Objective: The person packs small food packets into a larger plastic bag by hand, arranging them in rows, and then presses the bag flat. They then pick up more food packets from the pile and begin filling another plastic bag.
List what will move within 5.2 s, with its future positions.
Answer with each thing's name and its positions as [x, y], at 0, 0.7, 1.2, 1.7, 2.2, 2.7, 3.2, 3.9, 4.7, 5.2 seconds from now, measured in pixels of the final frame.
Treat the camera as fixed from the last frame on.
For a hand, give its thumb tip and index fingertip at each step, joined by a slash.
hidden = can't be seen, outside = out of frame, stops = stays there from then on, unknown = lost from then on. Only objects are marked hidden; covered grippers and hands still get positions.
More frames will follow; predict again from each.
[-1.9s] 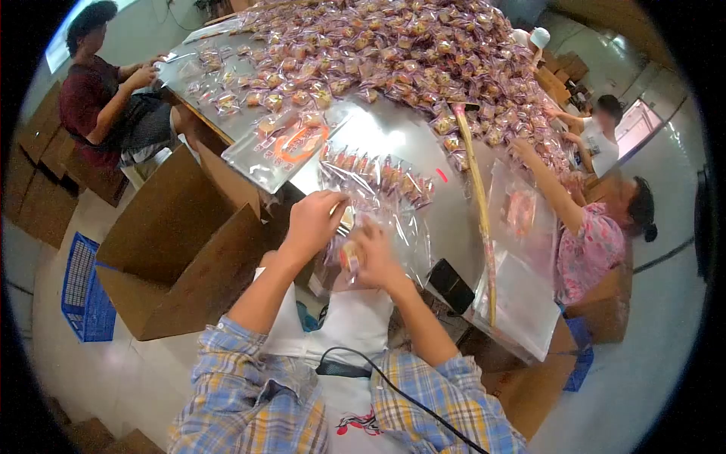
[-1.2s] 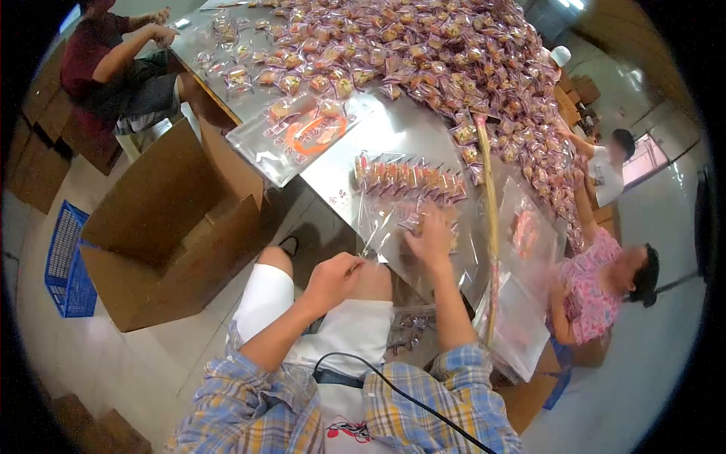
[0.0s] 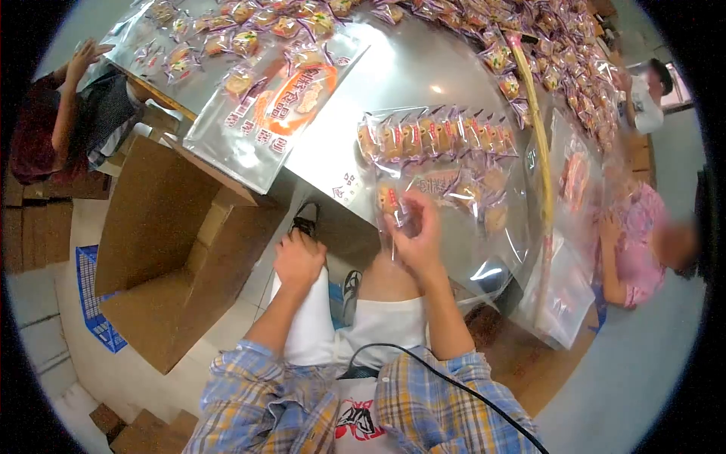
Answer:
purple-edged snack packet: [391, 208] [375, 184] stops
purple-edged snack packet: [465, 193] [463, 196] [441, 206] [409, 197] [402, 191] [397, 185] stops
purple-edged snack packet: [495, 217] [495, 217] [495, 217] [495, 217] [495, 217] [491, 213] [445, 193] [455, 206] [425, 201] [425, 188]
right hand: [390, 218]/[404, 196] [457, 206]/[473, 185] [455, 201]/[463, 191] [399, 211]/[412, 187] [396, 216]/[405, 187] [462, 228]/[490, 203] [425, 214]/[461, 193] [461, 218]/[478, 203] [420, 228]/[443, 193] [417, 213]/[426, 176]

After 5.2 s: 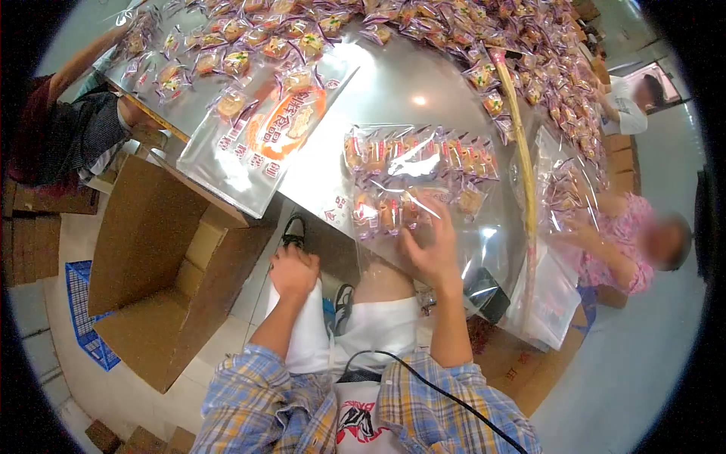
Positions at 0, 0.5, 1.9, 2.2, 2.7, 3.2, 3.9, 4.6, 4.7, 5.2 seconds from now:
purple-edged snack packet: [414, 212] [411, 211] [412, 199] [412, 201] [421, 206] [426, 212] [433, 219] [428, 209] [422, 209] hidden
left hand: [311, 256]/[294, 251] [311, 257]/[293, 251] [309, 257]/[290, 251] [308, 258]/[289, 251] [307, 257]/[289, 252] [302, 258]/[284, 251] [403, 267]/[376, 242] [399, 218]/[375, 204] [399, 215]/[378, 194] [413, 208]/[406, 189]
right hand: [406, 232]/[414, 199] [408, 227]/[412, 198] [402, 217]/[426, 191] [399, 216]/[421, 194] [375, 237]/[385, 201] [366, 227]/[395, 192] [406, 226]/[420, 198] [410, 218]/[417, 197] [408, 219]/[416, 196] [409, 221]/[424, 192]

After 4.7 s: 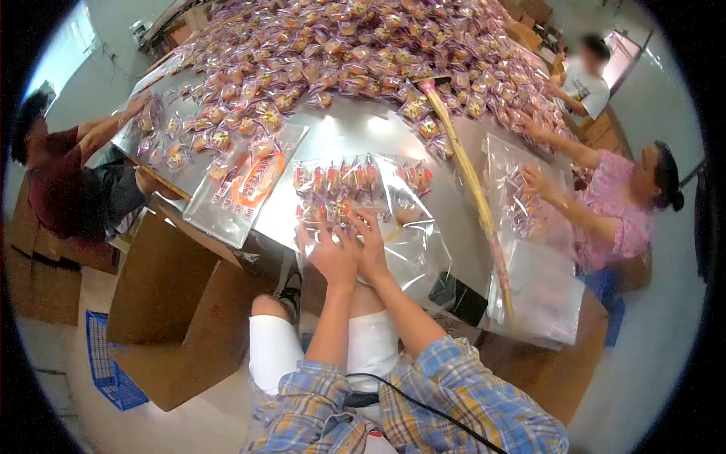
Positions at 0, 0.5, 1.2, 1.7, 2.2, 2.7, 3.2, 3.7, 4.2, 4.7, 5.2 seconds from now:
purple-edged snack packet: [406, 215] [406, 215] [387, 227] [394, 223] [379, 214] [366, 212] [359, 210] stops
left hand: [338, 229]/[318, 215] [350, 223]/[340, 209] [345, 227]/[334, 209] [346, 227]/[335, 210] [346, 228]/[336, 210] [349, 228]/[335, 210] [335, 232]/[318, 206] [323, 232]/[325, 212] [357, 240]/[354, 213] [360, 231]/[353, 218] [360, 235]/[358, 213]
right hand: [350, 233]/[350, 213] [354, 236]/[362, 211] [398, 224]/[398, 214] [394, 232]/[404, 213] [370, 224]/[390, 204] [368, 229]/[368, 211] [364, 230]/[367, 212] [364, 232]/[363, 216] [364, 235]/[368, 216] [371, 315]/[370, 303] [435, 152]/[449, 137]

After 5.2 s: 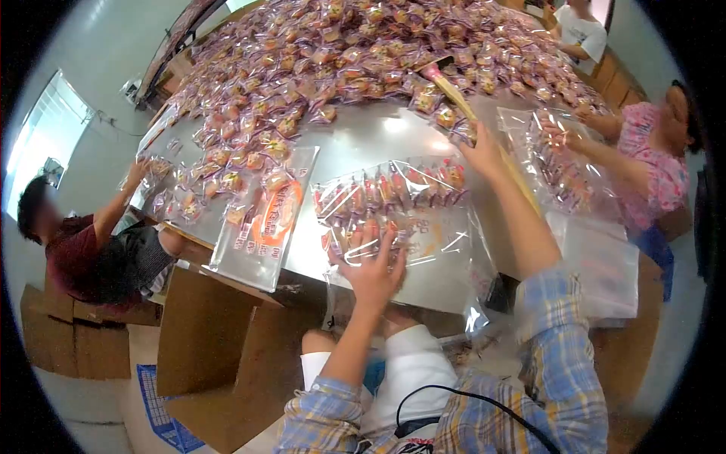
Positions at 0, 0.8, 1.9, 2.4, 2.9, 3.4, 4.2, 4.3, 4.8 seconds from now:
clear plastic packing bag: [397, 236] [397, 236] [397, 236] [397, 236] [397, 236] [397, 236] [395, 245] [395, 244] [389, 250]
handful of wrapped cakes: [463, 133] [432, 137] [416, 116] [458, 272] [437, 313] [450, 308] [434, 282] [436, 295] [450, 292]
right hand: [460, 142]/[471, 121] [428, 148]/[435, 124] [424, 126]/[426, 122] [482, 284]/[468, 269] [449, 299]/[453, 282] [478, 322]/[454, 264] [460, 290]/[433, 233] [466, 300]/[430, 237] [456, 281]/[454, 262]

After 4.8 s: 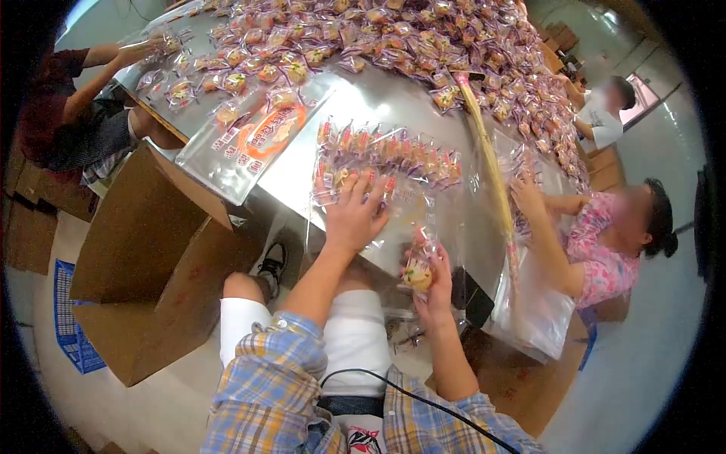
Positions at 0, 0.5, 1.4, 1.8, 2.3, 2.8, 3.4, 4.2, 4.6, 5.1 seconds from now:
handful of wrapped cakes: [419, 266] [407, 207] [407, 203] [416, 211] [416, 202] [413, 198] [416, 201] [409, 194] [407, 196] [404, 193]
left hand: [385, 209]/[385, 176] [386, 208]/[383, 185] [385, 209]/[381, 185] [385, 209]/[379, 186] [385, 208]/[380, 184] [383, 209]/[380, 184] [381, 210]/[376, 188] [381, 207]/[378, 189] [374, 204]/[377, 184] [366, 212]/[351, 181]
right hand: [430, 256]/[430, 239] [397, 222]/[412, 196] [410, 219]/[417, 190] [436, 192]/[426, 180] [423, 189]/[423, 171] [427, 194]/[422, 168] [441, 191]/[433, 174] [400, 203]/[426, 179] [403, 204]/[419, 184] [399, 205]/[418, 187]

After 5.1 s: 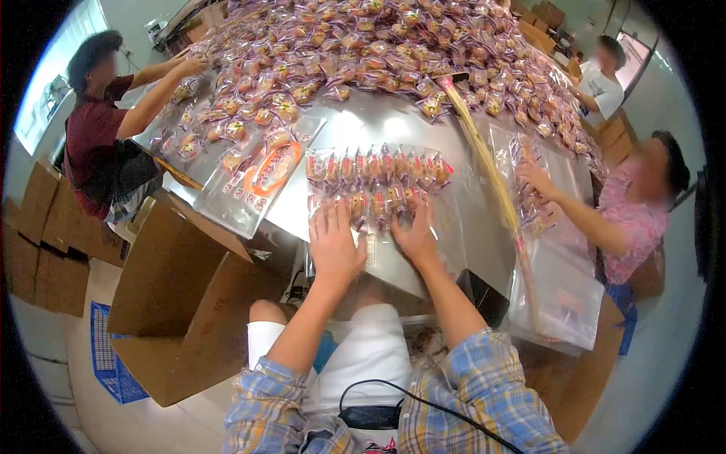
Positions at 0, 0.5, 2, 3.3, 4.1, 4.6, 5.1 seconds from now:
handful of wrapped cakes: [399, 207] [395, 205] [409, 209] [408, 222] stops
handful of purple-edged snack packets: hidden hidden hidden [419, 111] [420, 97] [417, 129] [507, 272]
left hand: [359, 230]/[340, 204] [333, 226]/[341, 203] [410, 230]/[413, 205] [409, 233]/[410, 213] [404, 230]/[410, 216] [402, 238]/[408, 217] [410, 244]/[414, 226]
right hand: [395, 219]/[410, 198] [394, 217]/[413, 194] [419, 207]/[419, 195] [417, 111]/[420, 88] [407, 90]/[419, 75] [419, 136]/[424, 119] [511, 260]/[516, 255]

